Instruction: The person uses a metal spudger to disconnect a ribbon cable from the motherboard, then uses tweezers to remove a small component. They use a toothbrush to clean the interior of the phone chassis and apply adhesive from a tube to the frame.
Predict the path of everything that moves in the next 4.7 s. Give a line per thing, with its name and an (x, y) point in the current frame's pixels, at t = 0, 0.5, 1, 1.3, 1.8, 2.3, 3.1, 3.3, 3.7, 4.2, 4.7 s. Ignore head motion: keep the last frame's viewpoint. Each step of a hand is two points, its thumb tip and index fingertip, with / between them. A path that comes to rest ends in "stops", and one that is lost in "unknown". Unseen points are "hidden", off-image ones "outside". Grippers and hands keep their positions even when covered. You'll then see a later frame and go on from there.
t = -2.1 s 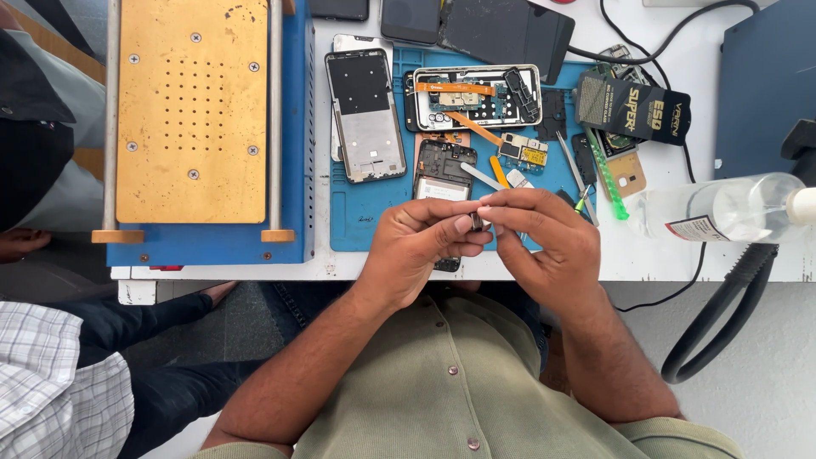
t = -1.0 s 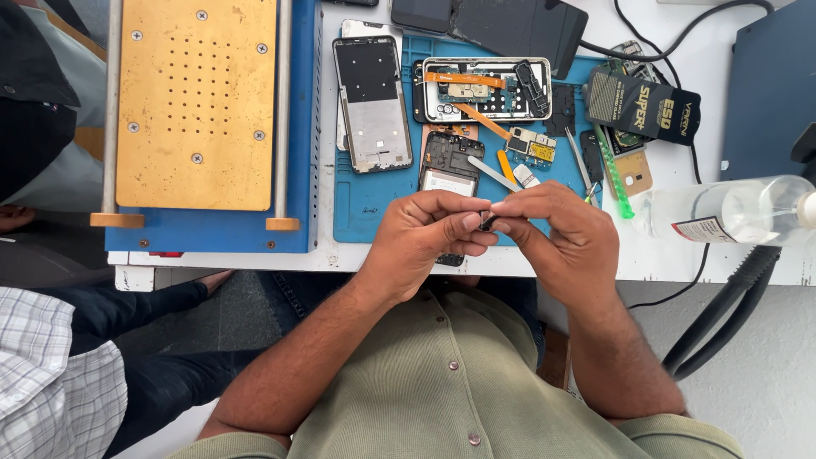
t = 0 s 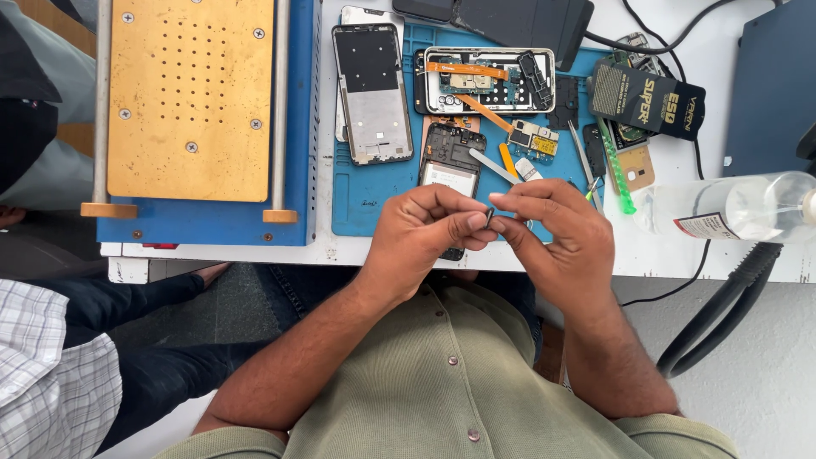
small black phone component: (490, 217) (515, 233) (524, 244) (522, 246) (497, 215) (507, 221) (505, 254) (508, 236) (499, 192) (494, 198) hidden
left hand: (475, 214)/(483, 209) (498, 244)/(506, 228) (504, 257)/(512, 240) (504, 253)/(509, 238) (487, 219)/(484, 209) (486, 231)/(499, 209) (498, 247)/(497, 244) (500, 221)/(501, 222) (490, 191)/(485, 188) (484, 195)/(485, 188) (475, 214)/(474, 206)
right hand: (495, 222)/(500, 196) (522, 244)/(531, 229) (530, 252)/(536, 244) (524, 254)/(534, 252) (499, 236)/(515, 207) (517, 230)/(522, 211) (518, 261)/(534, 239) (503, 235)/(526, 227) (505, 198)/(512, 186) (490, 197)/(504, 195) (476, 214)/(482, 208)

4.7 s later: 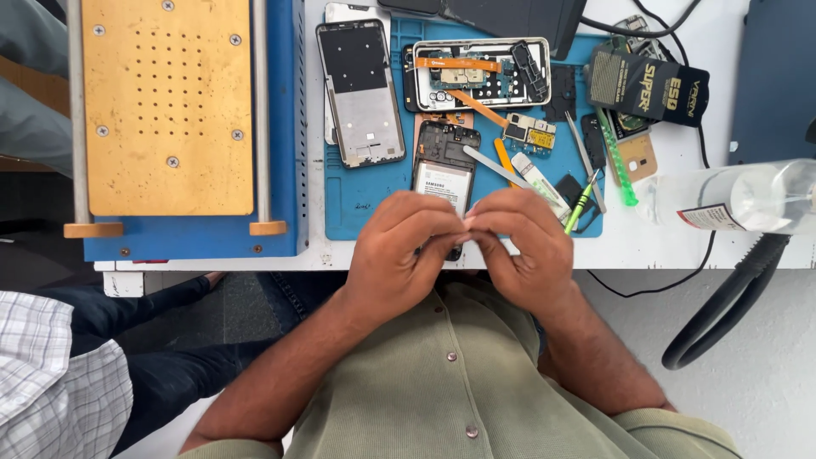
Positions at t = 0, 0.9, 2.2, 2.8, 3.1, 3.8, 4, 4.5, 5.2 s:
black phone chassis with Samsung battery: (444, 176) (444, 176) (425, 199) (431, 199) (454, 146) (460, 129) (477, 133) (504, 140) (480, 147)
left hand: (462, 233)/(459, 225) (396, 246)/(401, 219) (422, 261)/(375, 190) (398, 246)/(389, 184) (394, 154)/(450, 138) (390, 108)/(478, 96) (418, 116)/(499, 120) (437, 122)/(492, 110) (395, 112)/(500, 124)
right hand: (464, 231)/(470, 225) (464, 190)/(460, 182) (466, 250)/(471, 206) (470, 245)/(481, 204) (494, 210)/(516, 166) (405, 273)/(447, 162) (419, 245)/(480, 136) (516, 215)/(516, 165) (493, 198)/(497, 173)

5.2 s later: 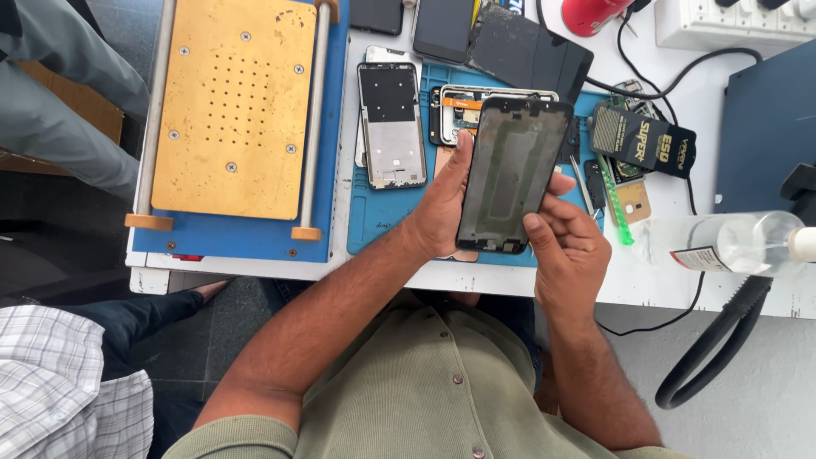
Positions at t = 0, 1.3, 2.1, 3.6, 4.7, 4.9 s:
black phone chassis with Samsung battery: (513, 175) (465, 143) (467, 144) (454, 137) (468, 153) (484, 167)
yellow curved tweezers: (512, 211) (512, 211) hidden (524, 193) (595, 217) (588, 184)
left hand: (460, 135)/(548, 153) (410, 115)/(494, 111) (416, 113)/(496, 107) (398, 111)/(481, 107) (421, 120)/(489, 120) (442, 133)/(509, 140)
right hand: (532, 218)/(536, 196) (487, 233)/(502, 202) (493, 238)/(490, 221) (535, 211)/(531, 179) (602, 223)/(606, 191) (582, 194)/(590, 184)

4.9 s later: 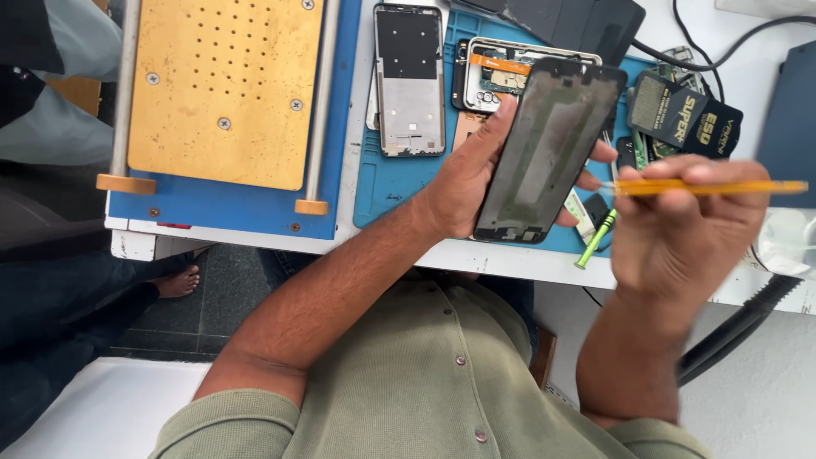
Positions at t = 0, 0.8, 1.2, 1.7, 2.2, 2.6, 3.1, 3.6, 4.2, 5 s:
black phone chassis with Samsung battery: (548, 150) (547, 157) (544, 158) (545, 157) (550, 152) (551, 161) (546, 158) (549, 136) (565, 122) (582, 111)
yellow curved tweezers: (704, 187) (643, 142) (629, 152) (627, 153) (657, 157) (641, 164) (634, 160) (645, 121) (667, 85) (671, 82)
left hand: (500, 102)/(585, 117) (505, 108)/(581, 132) (502, 112)/(571, 139) (504, 113)/(573, 139) (504, 106)/(581, 130) (503, 111)/(576, 136) (499, 111)/(573, 136) (510, 81)/(582, 111) (526, 54)/(604, 81) (551, 38)/(610, 68)
right hand: (679, 196)/(687, 182) (594, 129)/(648, 119) (586, 143)/(640, 130) (585, 143)/(635, 132) (617, 141)/(665, 144) (609, 149)/(661, 146) (596, 148)/(649, 147) (603, 107)/(652, 100) (610, 78)/(669, 58) (630, 76)/(654, 67)

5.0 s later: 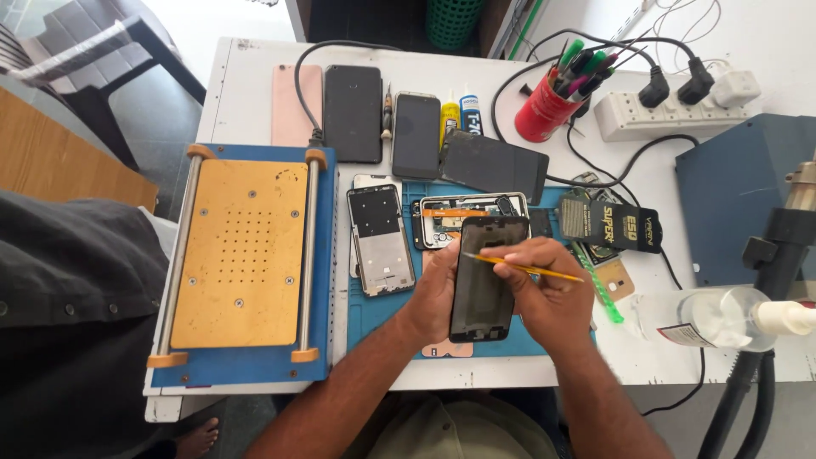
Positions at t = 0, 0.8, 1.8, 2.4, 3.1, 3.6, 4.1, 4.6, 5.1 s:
black phone chassis with Samsung battery: (488, 280) (478, 276) (477, 284) (482, 289) (492, 315) (475, 298) (466, 297) (465, 298) (464, 304)
yellow curved tweezers: (525, 268) (531, 349) (547, 324) (540, 278) (578, 318) (559, 383) (553, 412) (558, 390) (545, 378)
left hand: (452, 240)/(500, 248) (440, 241)/(498, 237) (436, 252)/(492, 243) (443, 254)/(491, 258) (450, 274)/(514, 269) (432, 269)/(490, 252) (419, 270)/(480, 248) (420, 273)/(480, 251) (424, 282)/(481, 261)
right hand: (500, 265)/(512, 260) (510, 349)/(517, 347) (522, 301)/(536, 303) (512, 257)/(526, 253) (550, 297)/(561, 300) (525, 373)/(533, 370) (522, 397)/(528, 388) (532, 379)/(537, 371) (519, 374)/(518, 366)

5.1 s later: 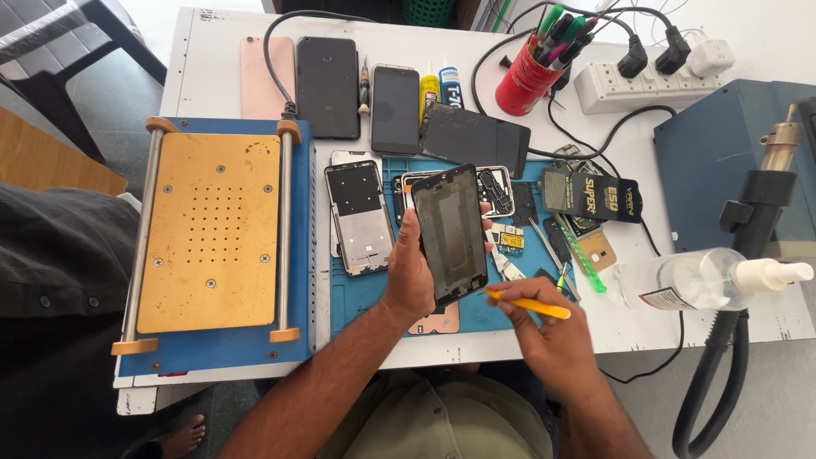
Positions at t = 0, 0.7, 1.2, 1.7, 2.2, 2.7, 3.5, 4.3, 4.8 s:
black phone chassis with Samsung battery: (450, 235) (445, 230) (438, 226) (434, 224) (435, 223) (437, 228) (446, 226) (458, 200) (476, 170)
yellow curved tweezers: (530, 305) (537, 296) (525, 293) (522, 289) (526, 292) (526, 299) (555, 306) (582, 250) (578, 223)
left hand: (409, 212)/(465, 194) (404, 216)/(460, 193) (397, 216)/(449, 188) (394, 218)/(445, 189) (395, 218)/(448, 189) (396, 218)/(450, 192) (399, 202)/(462, 186) (415, 172)/(470, 172) (444, 144)/(490, 145)
right hand: (505, 304)/(504, 296) (502, 302)/(504, 296) (494, 293)/(496, 287) (496, 291)/(498, 287) (496, 294)/(499, 288) (495, 298)/(497, 295) (526, 300)/(534, 294) (571, 246)/(583, 241) (566, 218)/(571, 213)

